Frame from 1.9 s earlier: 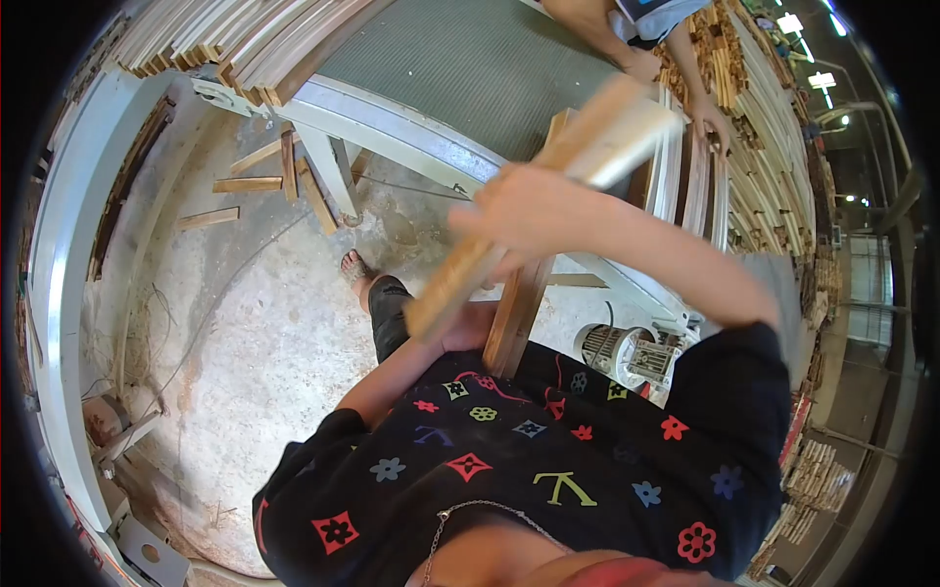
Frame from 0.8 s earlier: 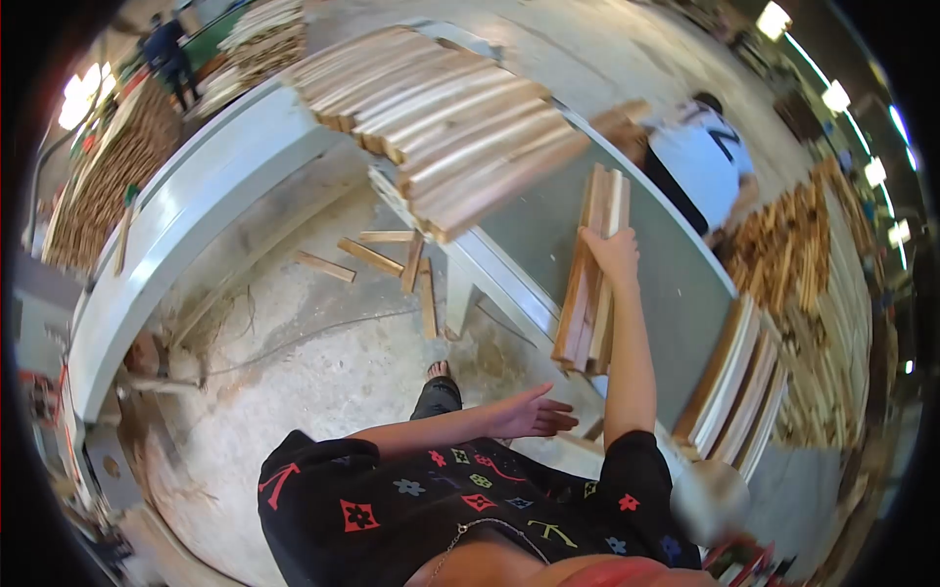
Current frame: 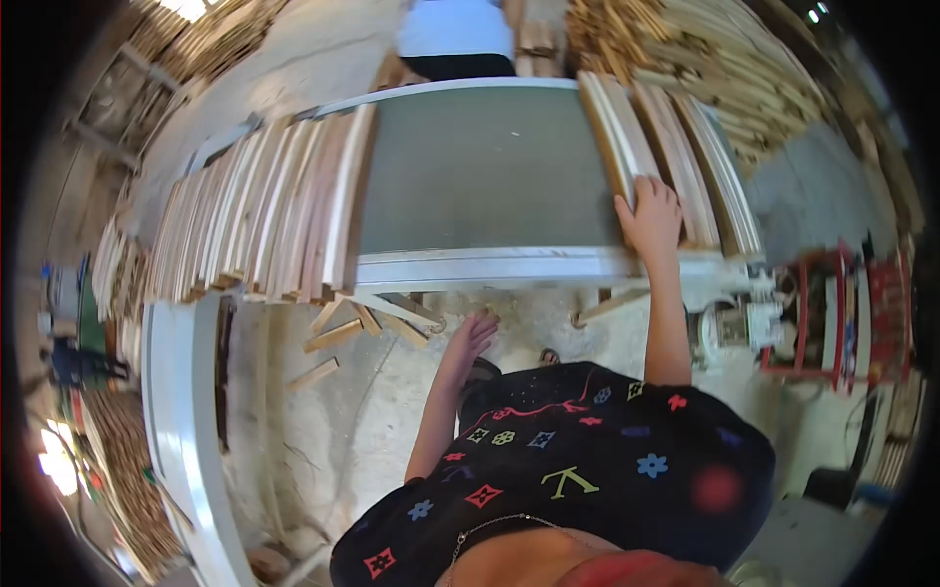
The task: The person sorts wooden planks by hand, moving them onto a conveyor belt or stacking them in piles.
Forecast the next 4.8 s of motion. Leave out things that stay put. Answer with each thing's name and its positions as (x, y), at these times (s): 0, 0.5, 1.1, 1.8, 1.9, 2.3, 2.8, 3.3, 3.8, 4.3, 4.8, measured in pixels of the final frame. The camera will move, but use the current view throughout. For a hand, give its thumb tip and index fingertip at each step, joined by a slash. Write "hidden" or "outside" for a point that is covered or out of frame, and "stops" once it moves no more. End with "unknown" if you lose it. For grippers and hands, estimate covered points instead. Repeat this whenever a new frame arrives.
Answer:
bundle of wooden planks: (623, 154) (607, 187) (582, 289) (582, 303) (580, 304) (570, 302) (581, 326) (569, 338) (564, 319) (509, 282) (339, 199)
left hand: (470, 314)/(488, 313) (562, 314)/(593, 312) (558, 327)/(600, 322) (519, 316)/(555, 282) (533, 324)/(548, 274) (522, 314)/(532, 272) (504, 302)/(545, 266) (524, 345)/(579, 332) (538, 359)/(577, 355) (489, 325)/(533, 312) (405, 419)/(423, 408)
right hand: (616, 198)/(637, 174) (613, 209)/(634, 174) (616, 303)/(615, 272) (629, 311)/(610, 267) (628, 312)/(609, 265) (620, 313)/(602, 261) (630, 387)/(632, 336) (710, 369)/(723, 309) (589, 296)/(592, 273) (478, 275)/(499, 208) (368, 167)/(393, 147)

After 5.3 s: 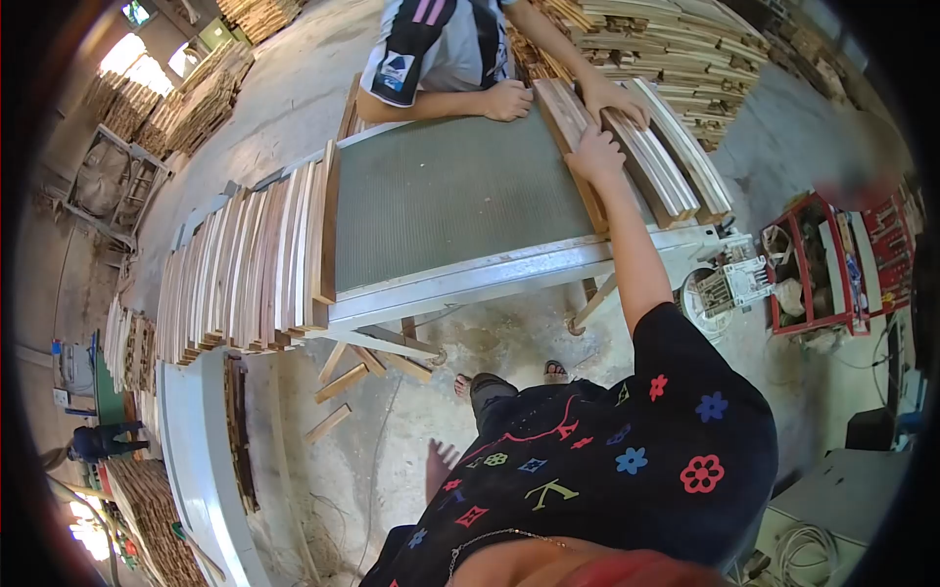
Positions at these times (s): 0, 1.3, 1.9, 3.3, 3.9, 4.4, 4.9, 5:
bundle of wooden planks: (579, 151) (480, 318) (471, 309) (480, 328) (407, 296) (311, 234) (336, 261) (336, 261)
bundle of wooden planks: (646, 161) (646, 161) (646, 161) (646, 161) (646, 161) (646, 161) (604, 146) (601, 147)
left hand: (434, 438)/(443, 436) (468, 358)/(513, 341) (445, 311)/(494, 282) (468, 357)/(529, 334) (440, 345)/(500, 328) (446, 363)/(485, 356) (490, 320)/(519, 318) (513, 313)/(542, 312)
right hand: (572, 158)/(595, 140) (491, 318)/(491, 286) (647, 532)/(577, 511) (555, 579)/(499, 564) (405, 302)/(417, 239) (336, 236)/(359, 203) (600, 166)/(636, 134) (600, 166)/(636, 136)

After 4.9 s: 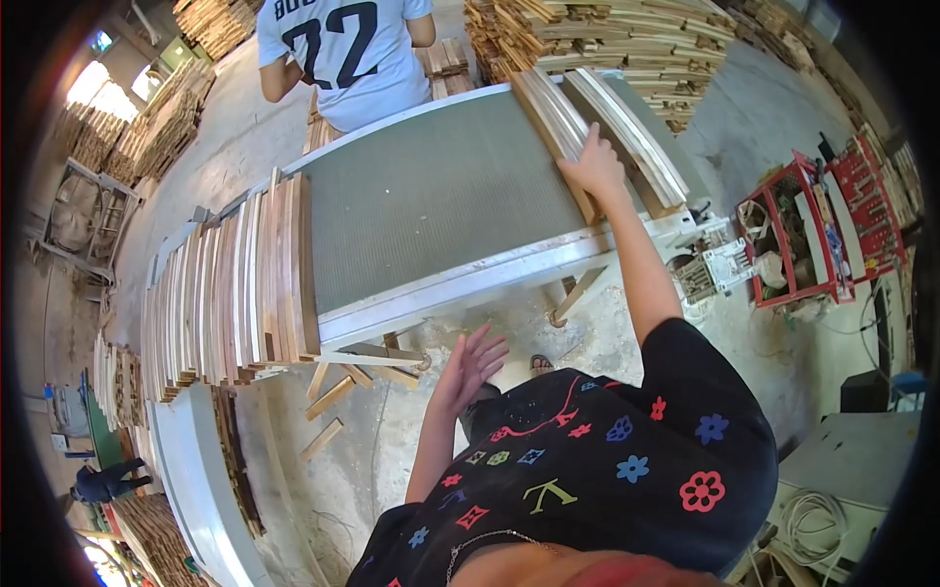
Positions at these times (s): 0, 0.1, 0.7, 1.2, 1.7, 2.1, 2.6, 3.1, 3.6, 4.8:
bundle of wooden planks: (566, 139) (561, 140) (511, 295) (503, 309) (476, 282) (483, 285) (491, 319) (488, 315) (492, 311) (483, 311)
left hand: (460, 335)/(490, 328) (482, 327)/(513, 321) (505, 333)/(546, 317) (489, 351)/(528, 335) (409, 324)/(461, 288) (421, 336)/(470, 289) (463, 357)/(507, 330) (466, 358)/(511, 343) stops
right hand: (563, 162)/(598, 125) (562, 162)/(599, 127) (532, 309)/(539, 266) (521, 315)/(513, 281) (591, 411)/(546, 321) (590, 394)/(550, 321) (536, 320)/(523, 305) (498, 326)/(495, 293) (515, 306)/(503, 287) (489, 329)/(492, 295)

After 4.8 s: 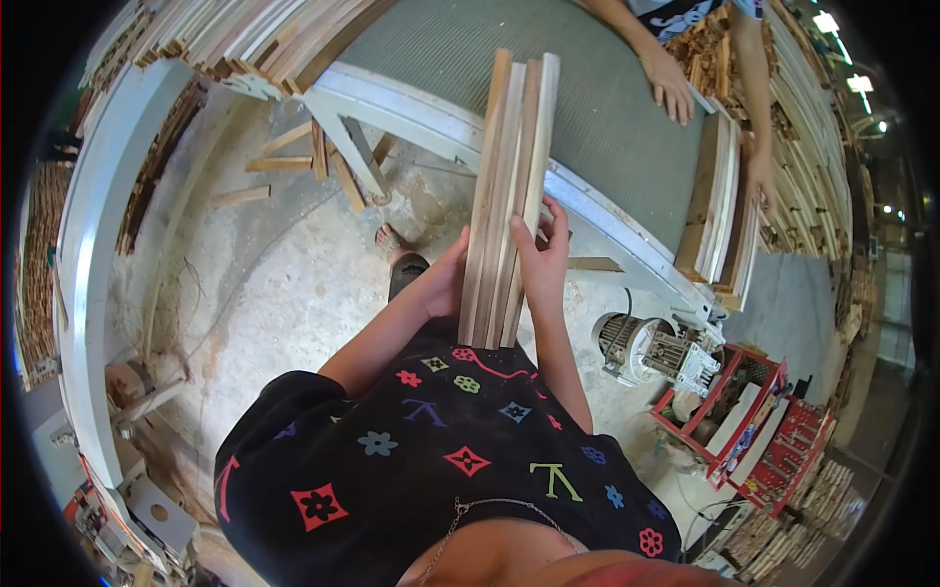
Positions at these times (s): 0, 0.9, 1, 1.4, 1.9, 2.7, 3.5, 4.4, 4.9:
bundle of wooden planks: (510, 201) (511, 198) (515, 180) (532, 191) (488, 92) (380, 17) stops
bundle of wooden planks: (709, 198) (709, 198) (709, 198) (709, 198) (709, 198) (697, 184) (527, 202) (524, 219) (523, 211)
left hand: (465, 225)/(509, 247) (478, 240)/(527, 273) (491, 240)/(533, 272) (504, 219)/(547, 241) (444, 213)/(495, 239) (440, 216)/(459, 229) (520, 254)/(560, 276) (477, 249)/(516, 272) (478, 247)/(521, 272)
right hand: (516, 221)/(542, 197) (467, 208)/(464, 152) (512, 150)/(542, 117) (542, 148)/(567, 158) (456, 66)/(522, 52) (682, 194)/(710, 193) (552, 273)/(601, 256) (549, 252)/(555, 235) (558, 223)/(588, 205)

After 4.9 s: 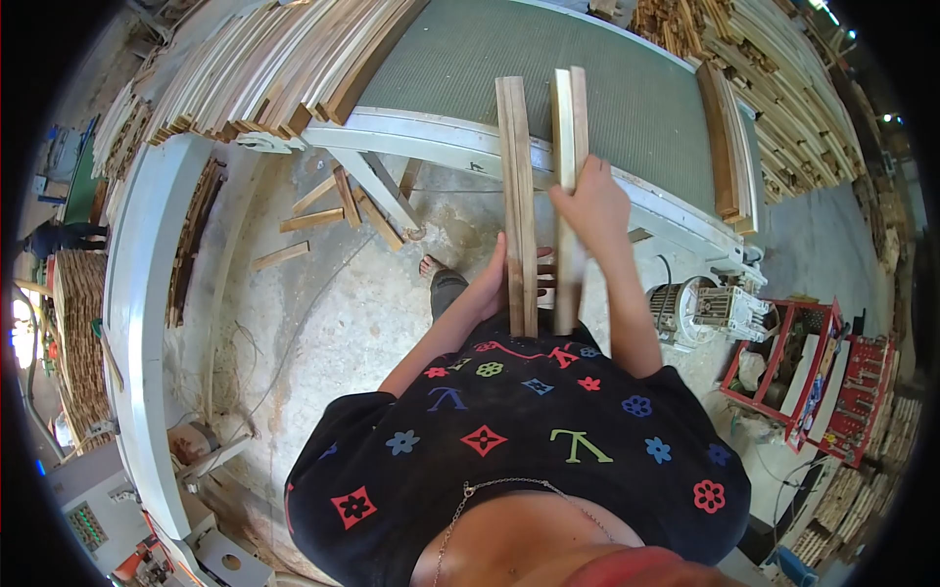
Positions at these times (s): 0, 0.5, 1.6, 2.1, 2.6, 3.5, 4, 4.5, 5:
bundle of wooden planks: (542, 203) (544, 194) (523, 188) (542, 174) (526, 175) (534, 96) (517, 85) (504, 136) (499, 154)
left hand: (499, 232)/(547, 250) (502, 224)/(547, 233) (490, 230)/(555, 246) (510, 233)/(556, 248) (510, 218)/(550, 230) (476, 95)/(531, 85) (464, 91)/(515, 80) (469, 149)/(527, 151) (494, 193)/(542, 198)
right hand: (564, 190)/(587, 167) (596, 218)/(575, 212) (488, 246)/(473, 195) (550, 135)/(578, 142) (507, 177)/(564, 138) (558, 175)/(591, 90) (537, 160)/(575, 76) (561, 131)/(556, 104) (462, 161)/(462, 116)

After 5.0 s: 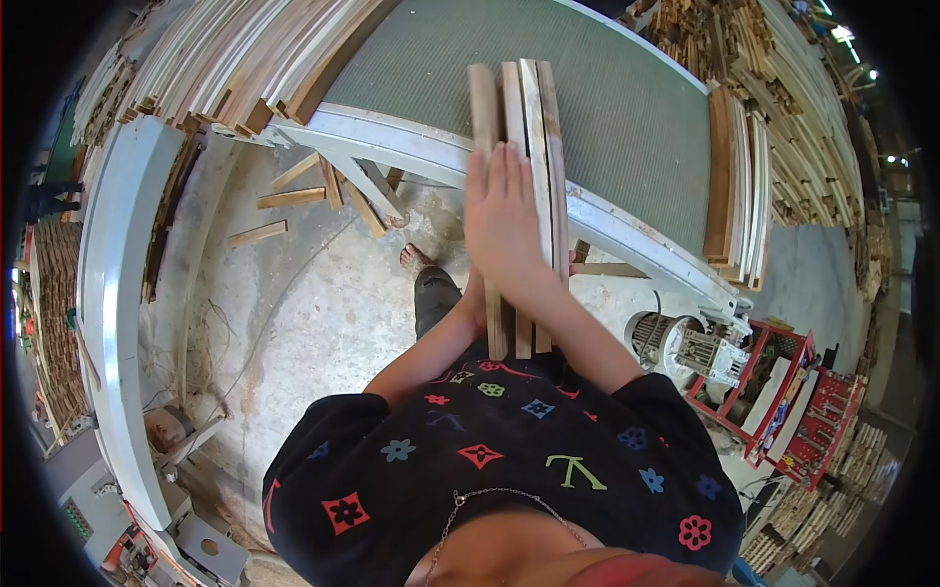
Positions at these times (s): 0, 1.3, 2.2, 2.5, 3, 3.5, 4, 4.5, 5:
bundle of wooden planks: (519, 205) (465, 66) (388, 41) stops
bundle of wooden planks: (724, 179) (724, 179) (716, 171) (702, 176) (576, 259) (579, 246) (626, 237) (626, 239) (609, 281)
left hand: (501, 234)/(551, 242) (449, 210)/(517, 238) (482, 250)/(513, 264) (551, 274)/(573, 291) (554, 265)/(601, 287) (553, 272)/(594, 294) (601, 199)/(655, 215) (605, 209)/(652, 220) (583, 237)/(631, 249)
right hand: (472, 200)/(480, 149) (434, 45)/(492, 17) (718, 184)/(740, 183) (703, 191)/(736, 175) (616, 298)/(632, 262) (612, 274)/(623, 241) (676, 371)/(698, 285) (655, 362)/(713, 299) (639, 415)/(693, 425)

